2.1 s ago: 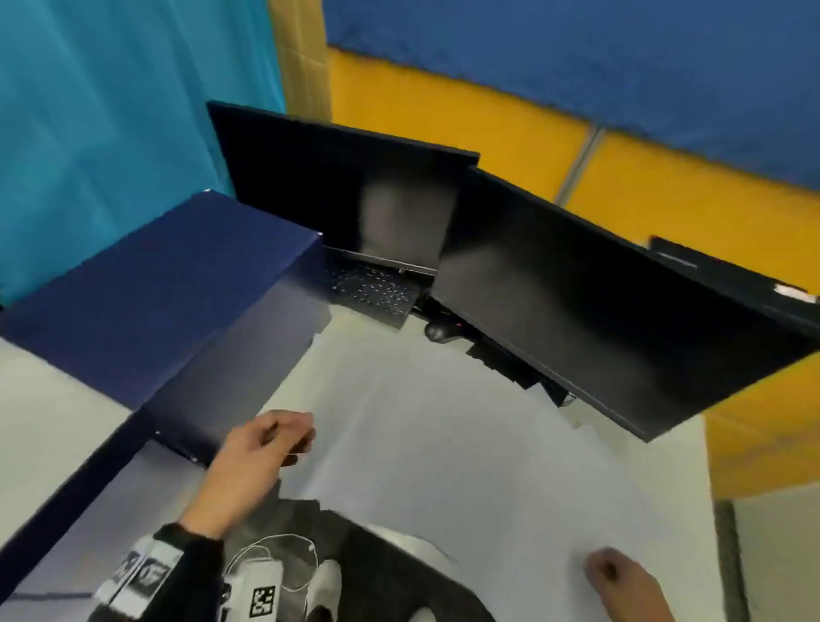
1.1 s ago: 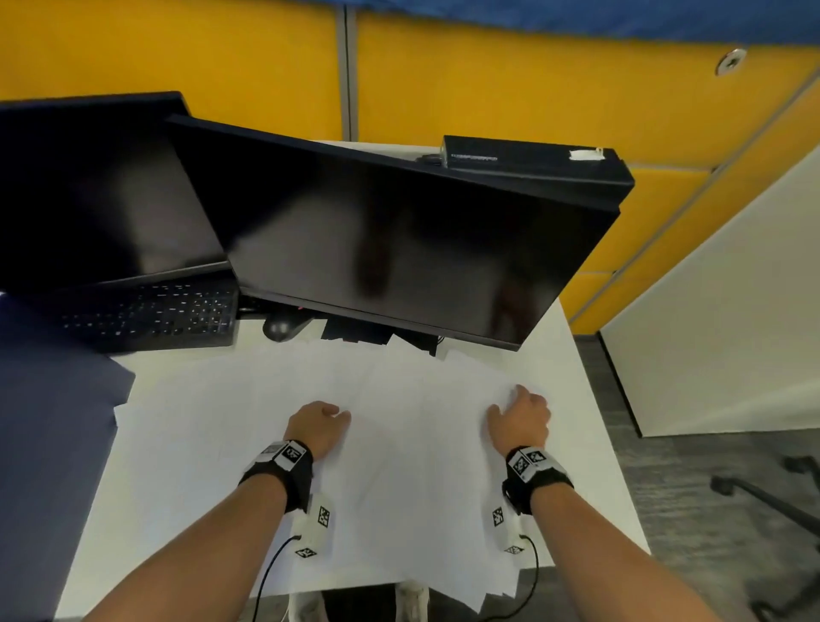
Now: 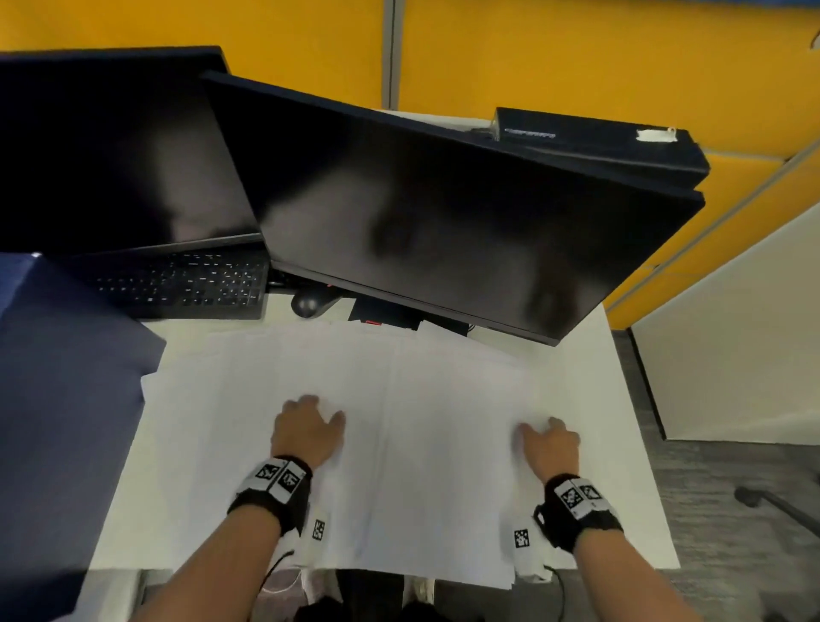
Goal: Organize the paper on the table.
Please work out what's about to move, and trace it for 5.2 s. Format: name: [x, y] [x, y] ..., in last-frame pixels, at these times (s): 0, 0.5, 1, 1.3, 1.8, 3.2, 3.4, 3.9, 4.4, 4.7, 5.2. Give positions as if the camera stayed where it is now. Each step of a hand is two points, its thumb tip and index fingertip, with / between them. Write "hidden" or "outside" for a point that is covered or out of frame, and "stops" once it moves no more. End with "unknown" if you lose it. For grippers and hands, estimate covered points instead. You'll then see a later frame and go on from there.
stack of white paper sheets: [384, 449] [369, 447] [366, 452] [354, 451] [352, 445] [334, 453] [335, 448] [340, 452] [340, 451] [337, 457] [334, 454]
left hand: [341, 411]/[313, 404] [345, 390]/[340, 388] [340, 479]/[337, 498] [282, 415]/[241, 401] [316, 389]/[303, 385] [243, 411]/[201, 415] [269, 403]/[239, 402] [291, 458]/[273, 459] [302, 396]/[296, 415] [297, 404]/[302, 414] [208, 419]/[183, 429]
right hand: [522, 425]/[551, 423] [465, 396]/[484, 383] [466, 467]/[476, 455] [488, 416]/[513, 419] [439, 396]/[462, 381] [456, 403]/[485, 409] [429, 399]/[450, 398] [431, 442]/[454, 437] [455, 388]/[467, 386] [439, 382]/[449, 381] [432, 400]/[450, 401]

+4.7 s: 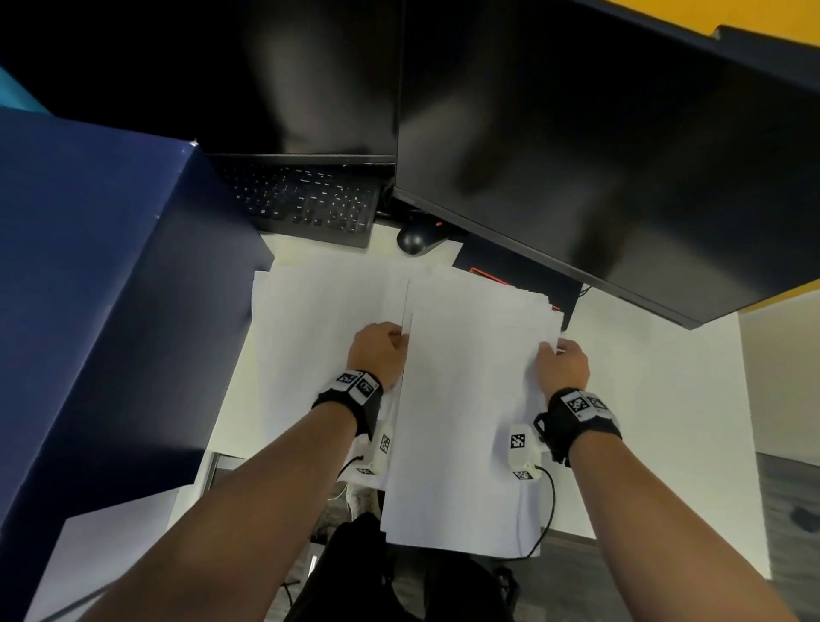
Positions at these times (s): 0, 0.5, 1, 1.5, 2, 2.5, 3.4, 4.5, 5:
stack of white paper sheets: [433, 398] [428, 395] [429, 402] [427, 408] [417, 400] [410, 397] [403, 410] [388, 397] [376, 396]
left hand: [401, 340]/[403, 350] [314, 338]/[287, 343] [361, 355]/[332, 342] [365, 385]/[361, 397] [344, 379]/[329, 367] [345, 331]/[325, 321] [316, 332]/[314, 347] [329, 333]/[321, 333] [303, 353]/[290, 371]
right hand: [546, 344]/[552, 345] [536, 361]/[551, 365] [531, 377]/[550, 377] [512, 421]/[532, 423] [512, 413]/[523, 436] [488, 347]/[506, 345] [494, 343]/[498, 350] [478, 334]/[483, 341] [454, 339]/[464, 365]

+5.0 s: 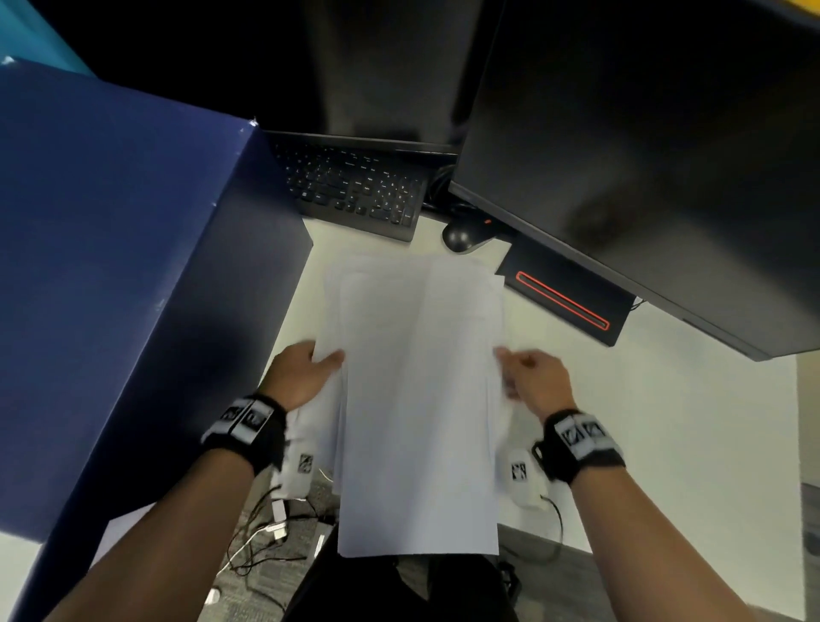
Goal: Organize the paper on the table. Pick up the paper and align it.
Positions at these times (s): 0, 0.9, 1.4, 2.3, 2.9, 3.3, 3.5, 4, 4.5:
stack of white paper sheets: [415, 400] [410, 407] [413, 401] [593, 251] [562, 352] [557, 363] [568, 346] [589, 313] [561, 309]
left hand: [342, 348]/[327, 366] [326, 441]/[335, 450] [385, 373]/[351, 355] [442, 284]/[446, 276] [502, 358]/[489, 318] [497, 351]/[496, 310] [502, 332]/[502, 288] [503, 299]/[500, 278] [493, 315]/[479, 274]
right hand: [500, 347]/[507, 375] [496, 440]/[497, 454] [440, 375]/[481, 364] [651, 340]/[683, 313] [617, 381]/[653, 347] [634, 391]/[650, 354] [662, 364]/[690, 344] [683, 335]/[703, 330] [617, 342]/[645, 317]

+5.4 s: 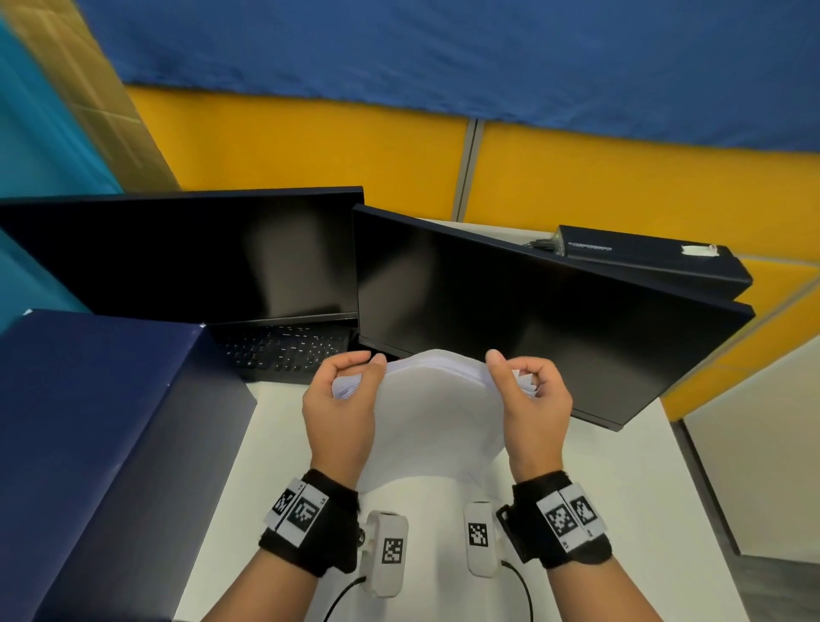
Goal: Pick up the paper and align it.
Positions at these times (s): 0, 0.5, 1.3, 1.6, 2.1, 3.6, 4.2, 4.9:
stack of white paper sheets: [433, 417] [432, 414] [422, 409] [391, 343] [440, 416] [450, 451] [449, 449] [449, 442]
left hand: [376, 357]/[372, 359] [391, 399]/[371, 355] [377, 404]/[366, 379] [339, 377]/[334, 359] [344, 427]/[345, 395] [384, 446]/[364, 426] [366, 427]/[360, 411] [377, 441]/[374, 429]
right hand: [496, 356]/[505, 369] [493, 401]/[509, 351] [486, 435]/[491, 425] [490, 428]/[491, 404] [533, 431]/[534, 406] [513, 459]/[528, 442] [556, 434]/[544, 432] [524, 457]/[530, 458]

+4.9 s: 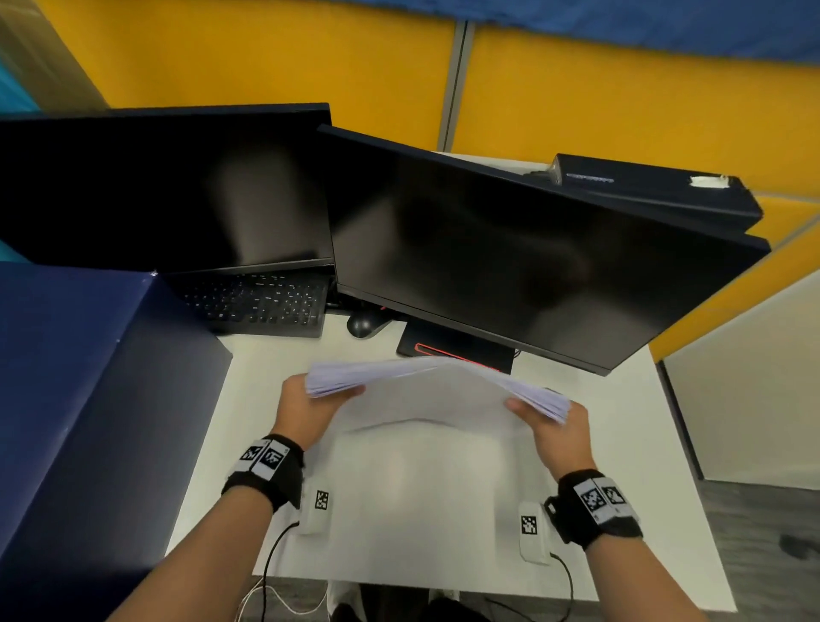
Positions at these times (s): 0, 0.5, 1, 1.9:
stack of white paper sheets: [433, 391] [436, 389] [433, 387] [444, 370]
left hand: [358, 393]/[355, 381] [362, 364]/[348, 357] [370, 388]/[352, 366] [405, 383]/[390, 350]
right hand: [510, 404]/[516, 405] [514, 388]/[522, 379] [536, 359]/[529, 382] [479, 383]/[485, 371]

